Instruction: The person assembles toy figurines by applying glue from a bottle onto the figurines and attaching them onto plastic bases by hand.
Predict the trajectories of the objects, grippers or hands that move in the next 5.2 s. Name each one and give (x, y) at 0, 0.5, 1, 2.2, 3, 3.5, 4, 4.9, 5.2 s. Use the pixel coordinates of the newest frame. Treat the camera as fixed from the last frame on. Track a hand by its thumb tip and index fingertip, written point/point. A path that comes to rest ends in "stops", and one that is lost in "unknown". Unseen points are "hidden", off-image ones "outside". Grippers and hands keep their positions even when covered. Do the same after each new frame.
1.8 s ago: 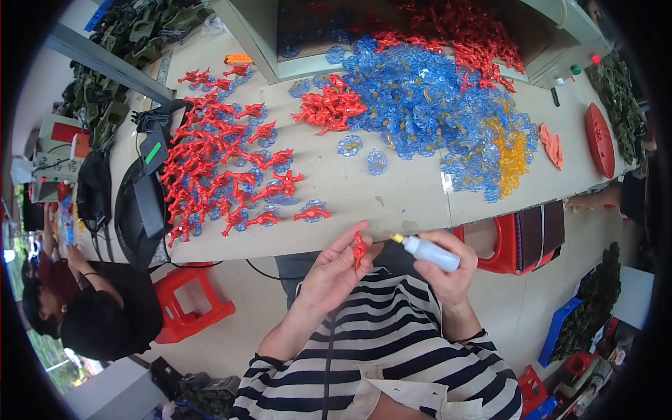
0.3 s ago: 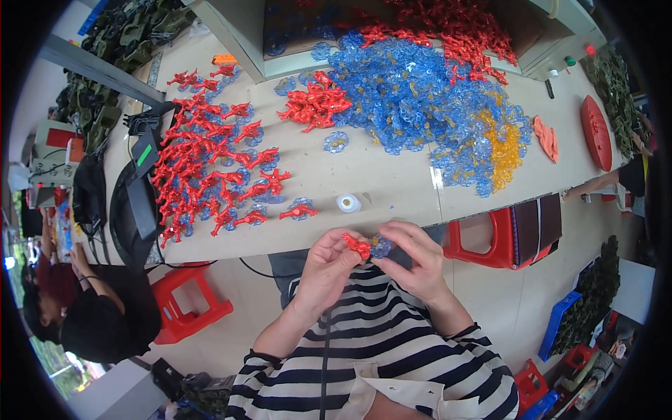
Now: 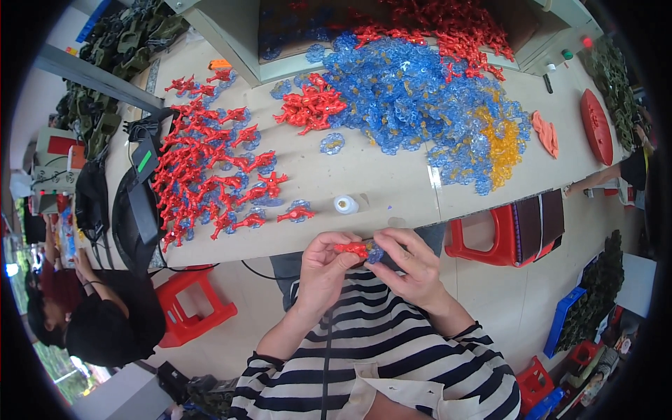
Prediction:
white glue bottle with yellow nozzle: (345, 205) (345, 205) (345, 205) (345, 205) (345, 205) (345, 205) (347, 205) (400, 236) (408, 261)
red toy figurine: (353, 249) (355, 258) (359, 263) (364, 277) (358, 274) (314, 231) (293, 156) stops
clear blue plastic base: (374, 254) (373, 263) (376, 267) (378, 282) (371, 282) (330, 227) (295, 158) stops
red toy figurine: hidden hidden hidden hidden hidden hidden hidden (324, 246) (334, 257)
left hand: (353, 256)/(346, 239) (356, 262)/(348, 254) (360, 266)/(352, 261) (359, 273)/(369, 272) (353, 272)/(360, 272) (300, 234)/(312, 229) (289, 127)/(287, 110) (332, 251)/(334, 228) (339, 262)/(341, 246)
right hand: (371, 263)/(376, 237) (369, 275)/(370, 248) (375, 277)/(375, 253) (376, 284)/(381, 267) (369, 283)/(373, 269) (368, 263)/(374, 228) (342, 216)/(343, 188) (387, 246)/(396, 218) (394, 271)/(399, 244)

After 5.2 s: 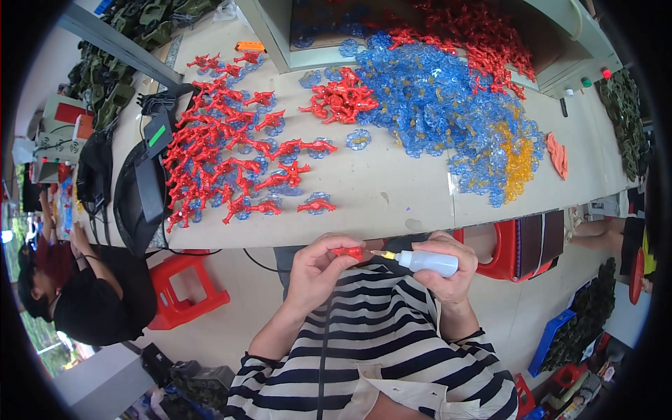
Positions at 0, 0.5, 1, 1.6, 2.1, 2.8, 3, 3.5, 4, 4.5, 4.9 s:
white glue bottle with yellow nozzle: (427, 262) (421, 267) (418, 269) (419, 265) (388, 199) (371, 191) stops
red toy figurine: (349, 253) (351, 255) (353, 255) (354, 257) (343, 246) (367, 247) (354, 249) (362, 251) (366, 252) (368, 255) (370, 261)
clear blue plastic base: hidden hidden hidden hidden hidden (450, 176) (415, 204) (397, 240) (397, 256) (393, 265) (390, 264)
left hand: (353, 258)/(357, 243) (349, 253)/(356, 245) (349, 252)/(353, 244) (351, 254)/(355, 246) (348, 253)/(344, 236) (364, 255)/(363, 238) (357, 258)/(358, 243) (362, 257)/(363, 242) (366, 258)/(367, 242) (366, 259)/(369, 247) (364, 259)/(370, 253)
right hand: (408, 272)/(417, 245) (405, 278)/(409, 252) (402, 276)/(409, 253) (405, 273)/(408, 249) (376, 207)/(381, 184) (461, 181)/(465, 171) (422, 214)/(427, 202) (400, 242)/(402, 222) (401, 255)/(398, 244) (395, 265)/(395, 254) (391, 264)/(390, 252)

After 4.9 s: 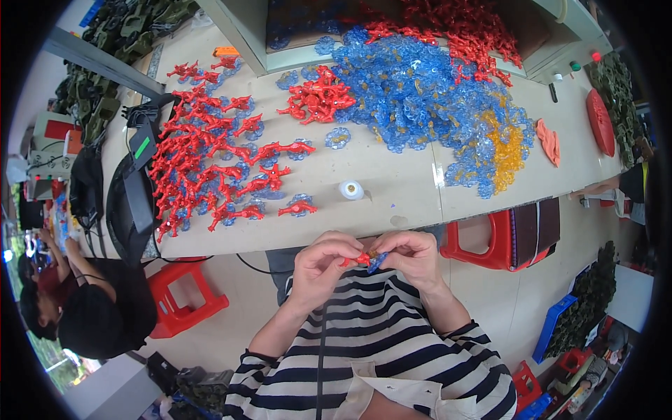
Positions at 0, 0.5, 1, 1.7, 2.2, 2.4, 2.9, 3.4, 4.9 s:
white glue bottle with yellow nozzle: (351, 190) (351, 190) (351, 190) (351, 190) (351, 190) (351, 190) (351, 190) (351, 190) (394, 231)
red toy figurine: (356, 260) (357, 260) (345, 276) (346, 279) (349, 278) (348, 276) (324, 268) (208, 87) (237, 81)
clear blue plastic base: (377, 262) (374, 268) (360, 286) (365, 287) (368, 285) (366, 284) (345, 264) (223, 92) (241, 89)
left hand: (350, 259)/(355, 253) (357, 262)/(358, 252) (354, 284)/(342, 276) (361, 282)/(358, 274) (359, 280)/(358, 273) (359, 280)/(357, 271) (329, 266)/(329, 259) (220, 88)/(211, 79) (358, 254)/(346, 221)
right hand: (378, 263)/(377, 250) (371, 272)/(374, 258) (359, 293)/(366, 275) (363, 287)/(368, 273) (366, 282)/(369, 270) (365, 282)/(368, 270) (357, 279)/(364, 252) (360, 212)/(370, 183) (372, 245)/(378, 208)

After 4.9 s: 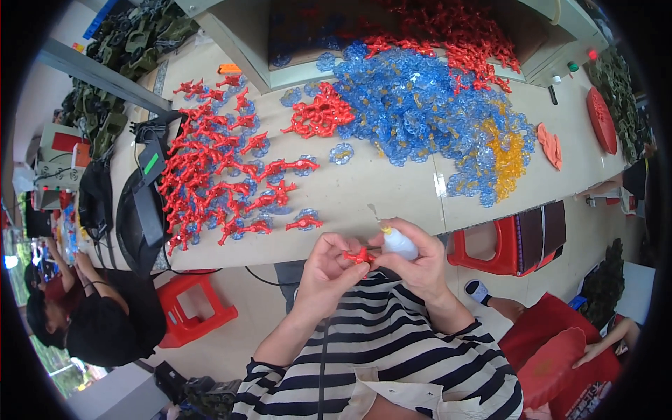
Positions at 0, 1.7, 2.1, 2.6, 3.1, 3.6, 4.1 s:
white glue bottle with yellow nozzle: (398, 244) (402, 276) (412, 263) (344, 204) stops
red toy figurine: (359, 256) (347, 259) (340, 256) (328, 261) (341, 263) (337, 263) (342, 258)
clear blue plastic base: hidden hidden hidden hidden (392, 152) (372, 155) (372, 155)
left hand: (363, 266)/(352, 235) (335, 260)/(349, 247) (335, 261)/(342, 246) (321, 265)/(326, 254) (332, 268)/(339, 256) (331, 267)/(339, 256) (336, 260)/(342, 250)
right hand: (377, 257)/(382, 222) (387, 283)/(392, 255) (395, 275)/(401, 246) (342, 216)/(346, 188) (406, 160)/(410, 151) (394, 154)/(406, 148) (411, 201)/(417, 193)

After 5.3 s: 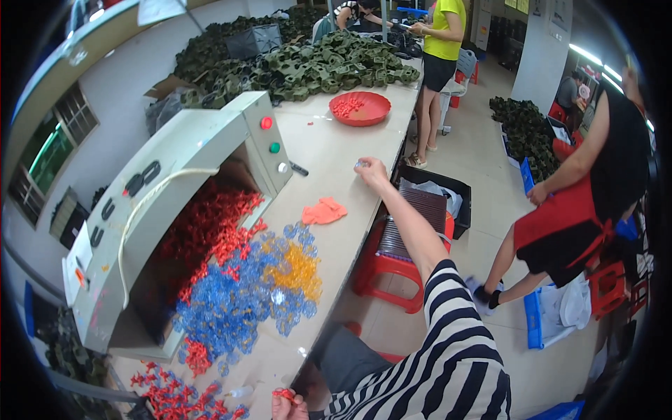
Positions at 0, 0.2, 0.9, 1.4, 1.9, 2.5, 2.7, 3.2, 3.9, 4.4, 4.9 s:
red toy figurine: (285, 395) (287, 381) (290, 382) (281, 399) (285, 394) (286, 398) (286, 398) (291, 398) (295, 405) (298, 410) (293, 414)
clear blue plastic base: (360, 166) (355, 174) (316, 316) (305, 386) (302, 379) (293, 391) (293, 392) (298, 396) (303, 403) (305, 410) (300, 414)
left hand: (276, 397)/(276, 388) (281, 382)/(279, 375) (284, 382)/(281, 373) (275, 401)/(275, 394) (289, 400)/(281, 388) (289, 402)/(278, 397) (289, 402)/(279, 398) (293, 400)/(284, 396) (303, 407)/(291, 403) (305, 411)/(293, 409) (304, 411)/(297, 411)
right hand: (356, 169)/(360, 160) (350, 179)/(354, 168) (326, 311)/(308, 309) (314, 393)/(291, 384) (313, 393)/(287, 372) (302, 397)/(280, 383) (302, 396)/(279, 384) (307, 401)/(283, 390) (305, 405)/(296, 396) (308, 411)/(299, 402) (306, 413)/(298, 404)

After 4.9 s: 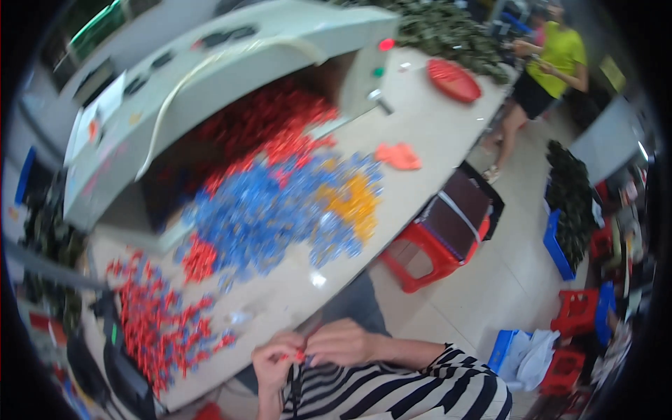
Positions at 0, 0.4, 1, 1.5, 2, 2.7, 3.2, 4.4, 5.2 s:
red toy figurine: (292, 356) (319, 328) (443, 156) (315, 302) (293, 341) (290, 332) (286, 339) (307, 360) (137, 267)
clear blue plastic base: (308, 360) (344, 334) (454, 167) (344, 304) (310, 346) (304, 335) (303, 341) (319, 361) hidden
left hand: (304, 357)/(297, 355) (325, 322)/(322, 318) (447, 160)/(446, 155) (320, 303)/(317, 299) (300, 341)/(292, 336) (294, 335)/(290, 321) (290, 339)/(285, 333) (318, 361)/(305, 359) (144, 267)/(137, 264)
right hand: (312, 361)/(311, 349) (348, 335)/(347, 324) (454, 166)/(452, 161) (348, 307)/(343, 299) (315, 343)/(309, 337) (411, 118)/(413, 104) (329, 329)/(314, 312) (321, 367)/(316, 354) (283, 306)/(278, 303)

